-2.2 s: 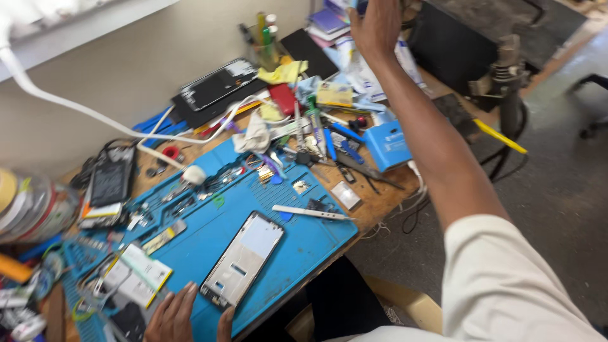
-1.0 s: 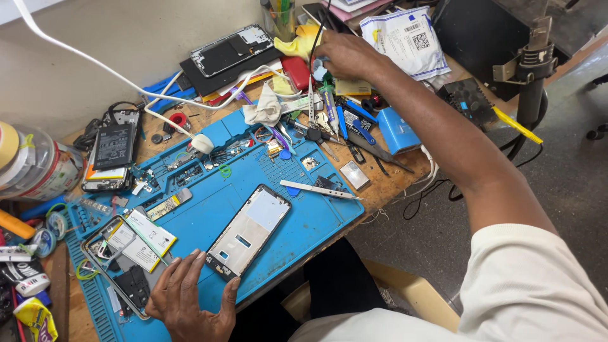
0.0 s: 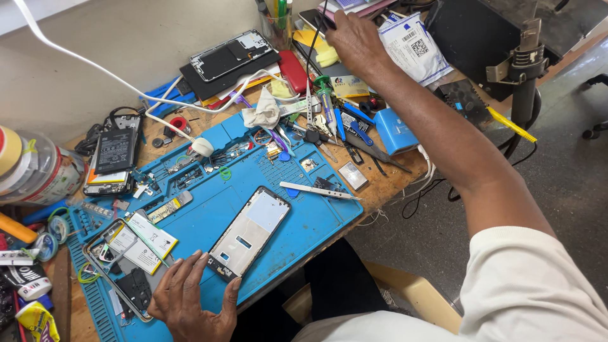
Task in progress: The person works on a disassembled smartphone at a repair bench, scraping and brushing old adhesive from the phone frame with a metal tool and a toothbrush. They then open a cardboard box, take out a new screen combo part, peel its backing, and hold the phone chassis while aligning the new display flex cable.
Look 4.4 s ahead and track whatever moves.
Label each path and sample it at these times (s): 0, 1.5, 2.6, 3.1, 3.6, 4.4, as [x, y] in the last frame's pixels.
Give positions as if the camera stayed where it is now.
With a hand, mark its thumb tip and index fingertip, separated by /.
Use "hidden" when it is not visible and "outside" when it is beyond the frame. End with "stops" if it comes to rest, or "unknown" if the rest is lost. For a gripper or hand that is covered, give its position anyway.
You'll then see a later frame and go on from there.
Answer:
white plastic mailer with QR label: [414, 49] [393, 39] [371, 18] [369, 9] [359, 15] [411, 35]
light blue cloth: hidden [349, 58] [349, 50] [344, 38] [351, 46] [339, 40]
left hand: [236, 279]/[204, 258] [227, 279]/[201, 251] [222, 280]/[196, 253] [227, 278]/[200, 256] [232, 276]/[203, 254] [235, 276]/[204, 254]
right hand: [341, 46]/[338, 41] [410, 62]/[392, 39] [396, 18]/[374, 12] [391, 16]/[391, 16] [381, 27]/[383, 20] [346, 45]/[337, 33]

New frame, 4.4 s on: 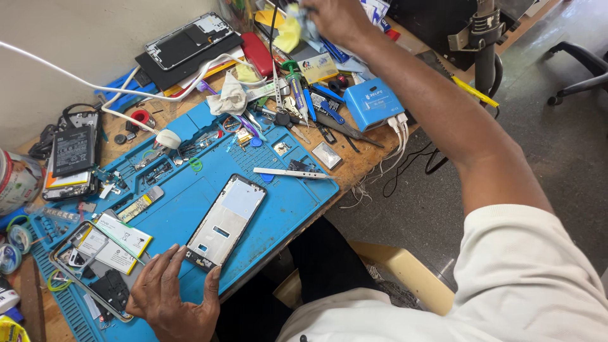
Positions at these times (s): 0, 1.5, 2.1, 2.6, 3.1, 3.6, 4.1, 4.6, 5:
metal tweezers: [292, 173] [318, 235] [271, 226] [243, 239] [244, 239] [249, 243] [247, 263] [250, 256] [245, 238]
left hand: [217, 270]/[183, 252] [298, 282]/[302, 282] [247, 261]/[167, 242] [254, 263]/[169, 242] [256, 262]/[171, 241] [254, 258]/[175, 239] [241, 255]/[176, 237] [241, 255]/[176, 236] [250, 256]/[175, 236]
right hand: [310, 26]/[300, 14] [312, 266]/[306, 250] [245, 226]/[235, 221] [223, 240]/[211, 236] [223, 240]/[212, 236] [223, 245]/[213, 241] [218, 251]/[210, 249] [220, 247]/[210, 246] [222, 235]/[214, 234]

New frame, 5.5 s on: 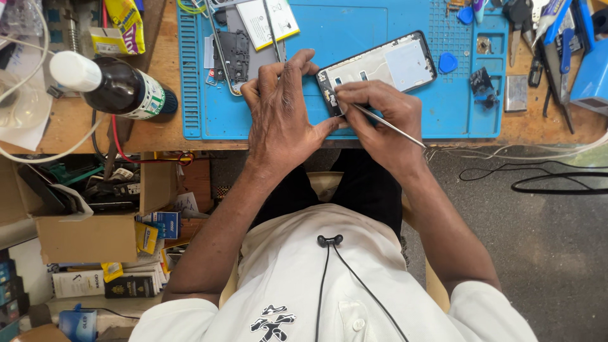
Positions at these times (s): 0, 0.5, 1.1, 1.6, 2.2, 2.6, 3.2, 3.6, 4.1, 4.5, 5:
metal tweezers: [383, 122] [385, 144] [383, 140] [375, 136] [370, 135] [372, 141] [369, 137] [364, 123] [379, 135] [388, 148] [399, 145]
left hand: [345, 129]/[310, 53] [341, 129]/[305, 56] [338, 130]/[305, 57] [336, 130]/[304, 56] [335, 125]/[306, 57] [338, 123]/[308, 57] [336, 119]/[307, 56] [336, 118]/[308, 54] [335, 124]/[307, 55] [334, 124]/[308, 57] [338, 131]/[307, 59]
right hand: [347, 107]/[343, 98] [349, 122]/[343, 116] [344, 121]/[340, 113] [338, 116]/[336, 108] [335, 113]/[332, 104] [335, 114]/[332, 105] [334, 109]/[330, 99] [333, 106]/[329, 97] [345, 122]/[339, 113] [342, 127]/[340, 122] [350, 133]/[347, 128]

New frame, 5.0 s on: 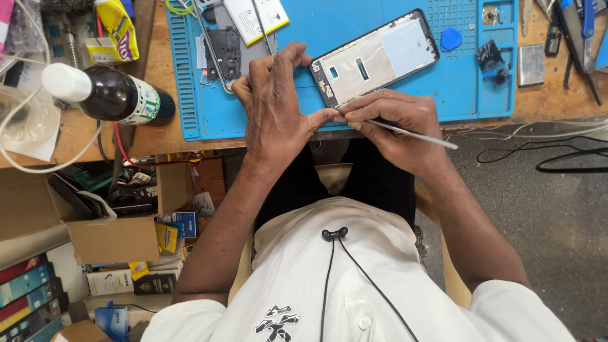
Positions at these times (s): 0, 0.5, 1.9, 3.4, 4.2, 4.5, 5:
metal tweezers: [404, 131] [407, 103] [385, 109] [449, 65] [434, 74] [467, 56] [474, 75]
phone frame with silver plate: [374, 60] [374, 60] [377, 65] [371, 70] [366, 70] [371, 69] [374, 68]
left hand: [341, 121]/[301, 50] [345, 124]/[299, 47] [350, 132]/[305, 56] [344, 124]/[326, 65] stops
right hand: [352, 123]/[348, 118] [361, 95]/[359, 78] [351, 92]/[351, 73] [394, 50]/[395, 35] [414, 38]/[415, 25] [429, 34]/[431, 22] [440, 40]/[443, 30]

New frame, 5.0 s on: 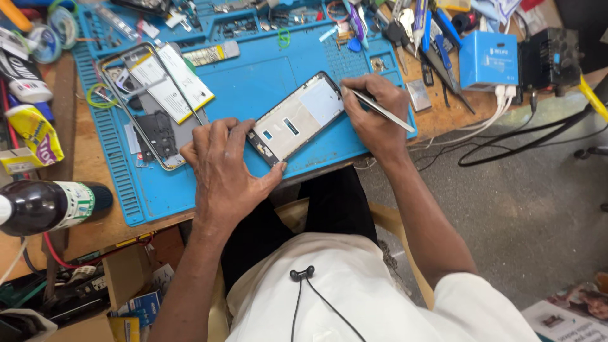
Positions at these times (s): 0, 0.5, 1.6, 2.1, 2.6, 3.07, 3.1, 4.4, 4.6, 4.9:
metal tweezers: [378, 109] [382, 102] [395, 134] [403, 105] [367, 77] stops
purple and teal toothbrush: [357, 22] [357, 22] [357, 22] [357, 22] [357, 22] [357, 22] [357, 22] [410, 83] [408, 88] [399, 87]
phone frame with silver plate: [297, 118] [298, 118] [285, 119] [284, 121] [284, 110] stops
left hand: [282, 169]/[251, 124] [283, 169]/[250, 124] [306, 145]/[314, 100] [301, 145]/[311, 106] [301, 132]/[311, 94] [301, 131]/[311, 96] [302, 131]/[311, 96] stops
right hand: [345, 87]/[344, 79] [347, 86]/[346, 79] [359, 115]/[358, 102] [372, 100]/[368, 109] [424, 17]/[427, 14] [451, 22]/[440, 12] [449, 22]/[439, 13] [419, 82]/[400, 81] [416, 95]/[394, 94] [404, 121]/[397, 101]

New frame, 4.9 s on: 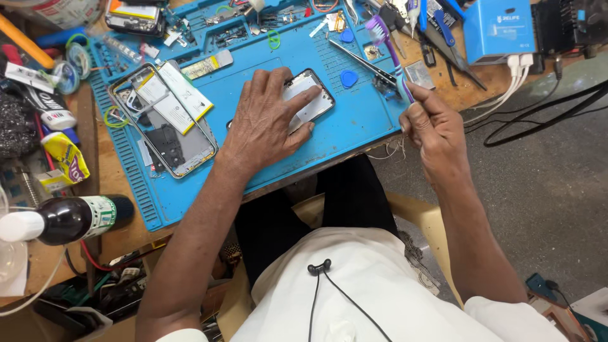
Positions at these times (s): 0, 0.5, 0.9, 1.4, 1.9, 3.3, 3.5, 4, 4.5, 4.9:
purple and teal toothbrush: [398, 71] [387, 81] [361, 120] [343, 102] [355, 116] [346, 109] [355, 120] [346, 105] [342, 98] [423, 107]
right hand: [410, 106]/[403, 85] [396, 117]/[394, 92] [380, 155]/[368, 126] [370, 146]/[355, 118] [370, 148]/[353, 120] [374, 155]/[357, 127] [372, 155]/[354, 128] [363, 134]/[344, 110] [364, 131]/[346, 111] [432, 146]/[424, 117]

